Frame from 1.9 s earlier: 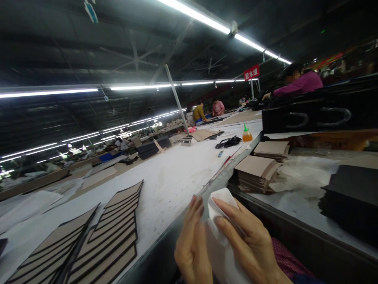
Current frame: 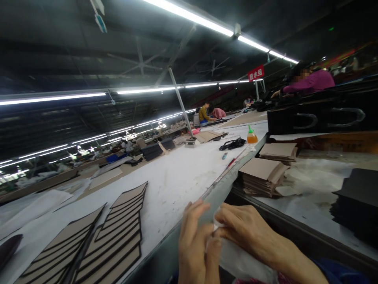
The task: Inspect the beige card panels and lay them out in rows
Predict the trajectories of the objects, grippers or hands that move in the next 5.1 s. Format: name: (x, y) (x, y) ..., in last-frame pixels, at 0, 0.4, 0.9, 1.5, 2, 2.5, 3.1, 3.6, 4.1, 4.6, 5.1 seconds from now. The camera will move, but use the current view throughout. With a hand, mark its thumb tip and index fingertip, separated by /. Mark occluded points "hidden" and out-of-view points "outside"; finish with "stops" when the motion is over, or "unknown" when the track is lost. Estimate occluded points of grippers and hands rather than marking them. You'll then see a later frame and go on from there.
white wiping cloth: (236, 259) (224, 278) (221, 262) (230, 250) (243, 257) (253, 266) (256, 271) (251, 268) (246, 262) (252, 265) (255, 264)
left hand: (213, 234)/(221, 238) (194, 231)/(218, 263) (180, 214)/(198, 223) (211, 226)/(211, 201) (223, 229)/(230, 207) (223, 231)/(235, 210) (223, 233)/(236, 212) (217, 234)/(232, 215) (217, 235)/(218, 207) (218, 233)/(225, 210) (226, 236)/(234, 212)
right hand: (214, 227)/(221, 230) (216, 254)/(223, 263) (213, 239)/(213, 230) (214, 212)/(215, 211) (223, 209)/(216, 204) (229, 205)/(219, 210) (230, 202)/(225, 214) (222, 203)/(220, 217) (223, 210)/(211, 192) (228, 215)/(218, 209) (232, 208)/(221, 213)

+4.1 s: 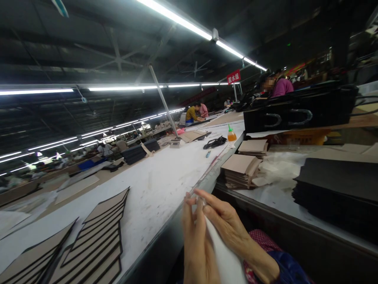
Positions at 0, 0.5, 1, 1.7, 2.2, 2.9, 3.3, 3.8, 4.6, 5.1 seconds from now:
white wiping cloth: (224, 254) (229, 255) (232, 254) (247, 255) (232, 254) (236, 257) (237, 260) (244, 260) (221, 253) (219, 246)
left hand: (200, 232)/(199, 205) (201, 231)/(206, 207) (208, 232)/(214, 207) (217, 233)/(225, 209) (212, 224)/(204, 200) (212, 231)/(218, 206) (212, 233)/(218, 210) (217, 237)/(219, 213) (198, 217)/(201, 218) (199, 223)/(207, 223)
right hand: (204, 207)/(193, 190) (208, 212)/(198, 207) (211, 204)/(202, 210) (215, 189)/(213, 207) (211, 204)/(197, 198) (214, 197)/(210, 212) (210, 198)/(212, 214) (209, 196)/(208, 212) (206, 213)/(203, 212) (209, 213)/(206, 220)

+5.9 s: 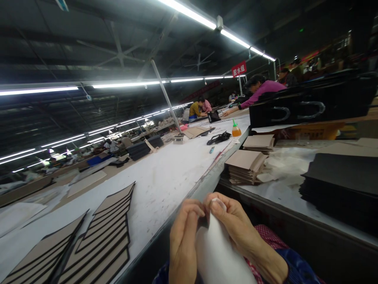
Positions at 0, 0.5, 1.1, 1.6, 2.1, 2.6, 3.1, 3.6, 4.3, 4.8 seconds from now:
white wiping cloth: (220, 252) (224, 248) (225, 238) (213, 227) (213, 239) (185, 224) (165, 233) (186, 213) (214, 227) (220, 236)
left hand: (192, 210)/(202, 219) (207, 213)/(197, 207) (205, 211)/(195, 195) (202, 211)/(190, 201) (195, 208)/(186, 201) (159, 209)/(147, 205) (141, 205)/(132, 208) (166, 195)/(159, 195) (173, 207)/(162, 190) (210, 223)/(207, 201)
right hand: (212, 200)/(209, 213) (214, 193)/(199, 200) (215, 199)/(211, 200) (210, 208)/(210, 208) (214, 201)/(209, 196) (214, 194)/(214, 198) (222, 200)/(214, 200) (190, 231)/(173, 214) (219, 189)/(217, 194) (207, 211)/(205, 196)

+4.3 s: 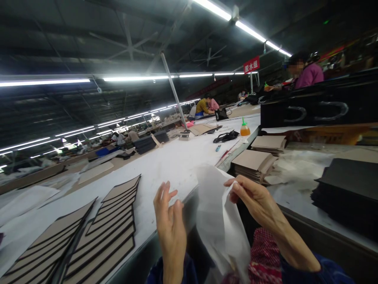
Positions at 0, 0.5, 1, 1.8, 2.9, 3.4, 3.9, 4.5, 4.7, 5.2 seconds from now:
white wiping cloth: (221, 225) (229, 234) (231, 234) (243, 242) (246, 250) (248, 256) (235, 253) (238, 252) (238, 253) (233, 235)
left hand: (180, 201)/(170, 184) (217, 220)/(216, 198) (219, 225)/(222, 203) (218, 226)/(228, 202) (218, 228)/(231, 206) (223, 224)/(217, 200) (211, 222)/(209, 201) (208, 226)/(220, 207) (208, 225)/(220, 207) (218, 223)/(220, 202)
right hand: (229, 187)/(225, 192) (217, 208)/(214, 193) (223, 205)/(210, 204) (223, 191)/(227, 207) (227, 194)/(233, 213) (223, 200)/(230, 216) (221, 204)/(217, 202) (219, 204)/(223, 210) (219, 204)/(223, 210) (225, 205)/(227, 211)

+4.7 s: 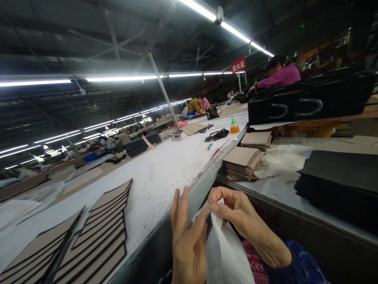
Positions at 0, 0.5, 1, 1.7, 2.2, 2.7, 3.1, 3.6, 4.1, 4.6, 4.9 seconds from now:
white wiping cloth: (226, 249) (221, 233) (225, 244) (231, 251) (224, 245) (224, 238) (226, 242) (233, 245) (223, 242) (226, 248) (225, 246)
left hand: (198, 224)/(208, 206) (207, 222)/(208, 201) (207, 224)/(205, 204) (190, 222)/(209, 209) (197, 220)/(205, 202) (204, 221)/(202, 199) (201, 223)/(199, 200) (190, 224)/(205, 205) (189, 222)/(203, 204) (205, 229)/(210, 209) (199, 224)/(201, 203)
right hand: (207, 204)/(212, 209) (213, 203)/(215, 209) (209, 202)/(207, 209) (210, 212)/(213, 213) (210, 202)/(211, 208) (213, 208)/(215, 213) (207, 202)/(206, 210) (207, 207)/(209, 215) (207, 209)/(210, 214) (209, 211)/(215, 214) (204, 205)/(209, 213)

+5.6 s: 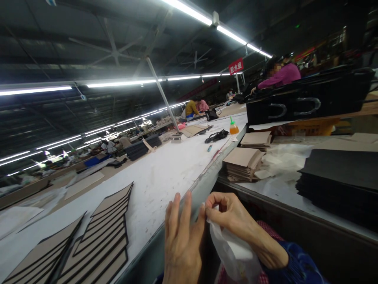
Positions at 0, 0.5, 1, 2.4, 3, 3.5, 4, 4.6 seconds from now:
white wiping cloth: (233, 249) (223, 250) (224, 247) (216, 232) (214, 225) (218, 232) (232, 237) (218, 239)
left hand: (188, 226)/(206, 207) (195, 222)/(209, 203) (186, 221)/(196, 204) (197, 222)/(199, 208) (201, 224)/(208, 205) (205, 227)/(209, 207) (177, 223)/(179, 204) (196, 226)/(182, 203)
right hand: (204, 210)/(208, 214) (211, 211)/(213, 214) (220, 209)/(225, 213) (206, 210)/(201, 214) (207, 210)/(205, 218) (213, 207)/(213, 216) (215, 198)/(216, 206) (205, 210)/(201, 214)

